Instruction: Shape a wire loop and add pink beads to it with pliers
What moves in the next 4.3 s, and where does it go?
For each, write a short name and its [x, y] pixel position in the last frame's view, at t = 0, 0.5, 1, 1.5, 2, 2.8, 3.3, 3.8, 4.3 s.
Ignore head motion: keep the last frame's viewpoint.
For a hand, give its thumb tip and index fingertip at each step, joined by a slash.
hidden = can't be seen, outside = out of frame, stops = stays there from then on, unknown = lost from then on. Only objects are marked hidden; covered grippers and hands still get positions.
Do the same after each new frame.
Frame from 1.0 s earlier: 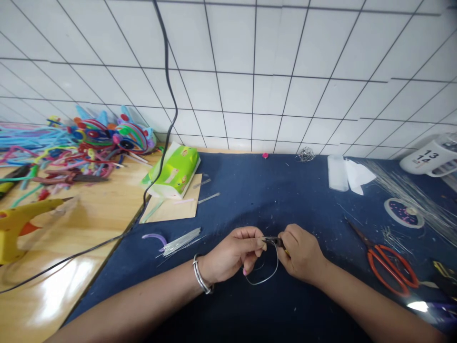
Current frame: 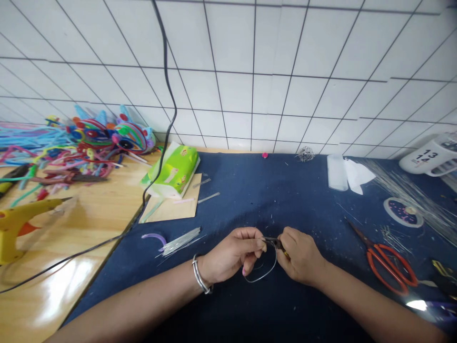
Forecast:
silver wire loop with pink beads: [264, 263] [265, 252] [267, 252] [269, 260] [271, 264] [263, 246] [254, 242] [257, 244] [259, 247]
yellow-handled pliers: [278, 244] [281, 240] [279, 234] [277, 238] [278, 240] [285, 228] [277, 238] [274, 239] [273, 239]
left hand: [264, 242]/[263, 247] [259, 228]/[259, 237] [259, 230]/[259, 239] [264, 237]/[263, 244] [266, 239]/[264, 247] [256, 229]/[256, 236] [250, 225]/[253, 230] [252, 236]/[260, 232] [254, 243]/[261, 236]
right hand: [281, 247]/[284, 252] [278, 239]/[276, 235] [277, 236]/[273, 226] [277, 240]/[275, 229] [278, 243]/[279, 240] [284, 229]/[285, 225] [278, 249]/[278, 264] [274, 247]/[277, 262] [273, 247]/[275, 262]

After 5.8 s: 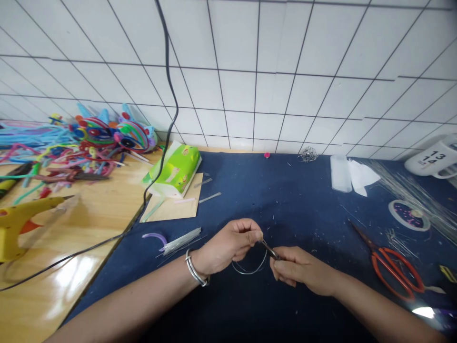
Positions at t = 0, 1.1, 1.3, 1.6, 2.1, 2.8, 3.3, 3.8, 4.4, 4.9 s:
silver wire loop with pink beads: [251, 258] [248, 247] [248, 248] [250, 247] [254, 240] [248, 239] [247, 239] [248, 241] [249, 246] [254, 221]
yellow-handled pliers: [271, 252] [278, 247] [278, 247] [278, 247] [277, 240] [274, 245] [274, 244] [275, 246] [276, 251] [279, 238]
left hand: [262, 233]/[259, 238] [253, 220]/[250, 228] [253, 222]/[251, 228] [253, 222]/[252, 228] [239, 218]/[253, 226] [236, 210]/[246, 220] [236, 207]/[244, 219] [238, 212]/[246, 223] [241, 220]/[248, 228] [259, 242]/[264, 234]
right hand: [274, 264]/[277, 278] [278, 253]/[290, 260] [278, 253]/[290, 260] [277, 253]/[290, 260] [278, 245]/[289, 258] [274, 251]/[281, 257] [275, 251]/[282, 258] [276, 253]/[283, 260] [276, 256]/[290, 265] [280, 246]/[285, 258]

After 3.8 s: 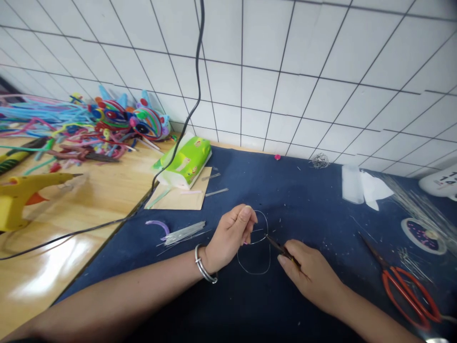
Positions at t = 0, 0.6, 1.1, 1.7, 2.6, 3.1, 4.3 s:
silver wire loop with pink beads: [256, 242] [257, 248] [264, 222] [265, 244] [269, 251] [270, 252] [275, 260]
yellow-handled pliers: [283, 251] [283, 256] [288, 243] [296, 243] [288, 243] stops
left hand: [250, 209]/[256, 223] [252, 218]/[258, 228] [268, 244]/[274, 236] [263, 226]/[266, 229] [269, 232]/[270, 235] [269, 233]/[270, 237] [272, 237]/[271, 243]
right hand: [283, 258]/[291, 267] [283, 262]/[297, 273] [289, 251]/[293, 265] [293, 248]/[301, 258] [286, 248]/[289, 251] stops

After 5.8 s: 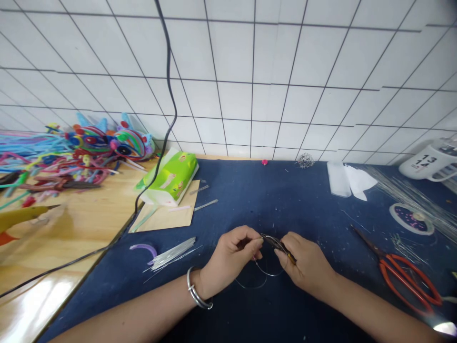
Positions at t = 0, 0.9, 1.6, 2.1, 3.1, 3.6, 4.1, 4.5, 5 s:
left hand: [263, 241]/[262, 246] [263, 243]/[261, 248] [261, 239]/[260, 244] [261, 240]/[261, 246] [253, 233]/[254, 237] [257, 237]/[259, 241] [259, 240]/[263, 241] [261, 241]/[263, 246] [263, 244]/[264, 251]

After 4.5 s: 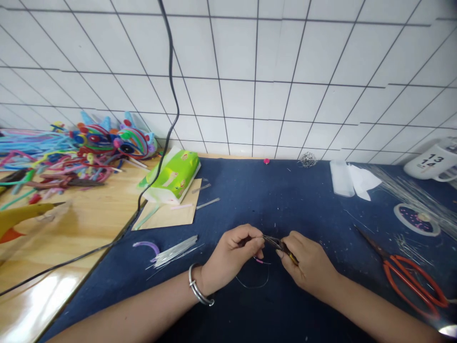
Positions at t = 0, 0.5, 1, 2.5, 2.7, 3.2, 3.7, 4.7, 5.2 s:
silver wire loop with pink beads: [261, 262] [263, 262] [263, 262] [267, 258] [267, 258] [267, 259] [256, 241] [281, 240] [275, 241]
yellow-handled pliers: [283, 247] [284, 248] [284, 248] [286, 243] [286, 244] [286, 244] [292, 218] [314, 220] [314, 220]
left hand: [263, 240]/[265, 245] [265, 243]/[266, 251] [265, 243]/[266, 251] [262, 238]/[262, 245] [262, 238]/[262, 244] [262, 237]/[261, 243] [249, 213]/[249, 219] [278, 214]/[278, 220] [275, 213]/[274, 222]
right hand: [283, 252]/[284, 254] [286, 251]/[286, 253] [286, 251]/[286, 254] [284, 247]/[287, 251] [285, 248]/[288, 252] [285, 247]/[288, 251] [292, 222]/[293, 210] [293, 214]/[286, 220] [291, 217]/[283, 221]

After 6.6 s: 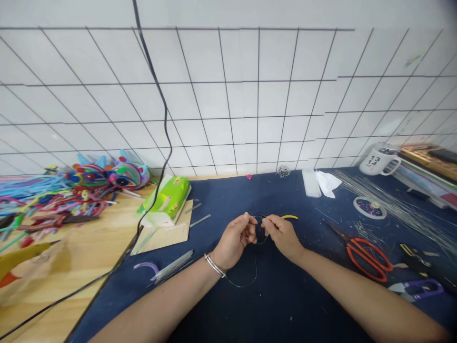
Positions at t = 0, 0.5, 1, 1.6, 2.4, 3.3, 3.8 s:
silver wire loop with pink beads: [257, 240] [256, 237] [254, 236] [252, 237] [257, 224] [256, 231] [259, 233]
left hand: [248, 215]/[256, 223] [246, 215]/[253, 221] [243, 212]/[252, 221] [243, 210]/[256, 216] [257, 225]/[258, 218] [250, 215]/[252, 218] [252, 215]/[258, 219]
right hand: [266, 221]/[264, 229] [267, 218]/[264, 226] [263, 220]/[261, 228] [260, 221]/[259, 226] [270, 212]/[265, 216] stops

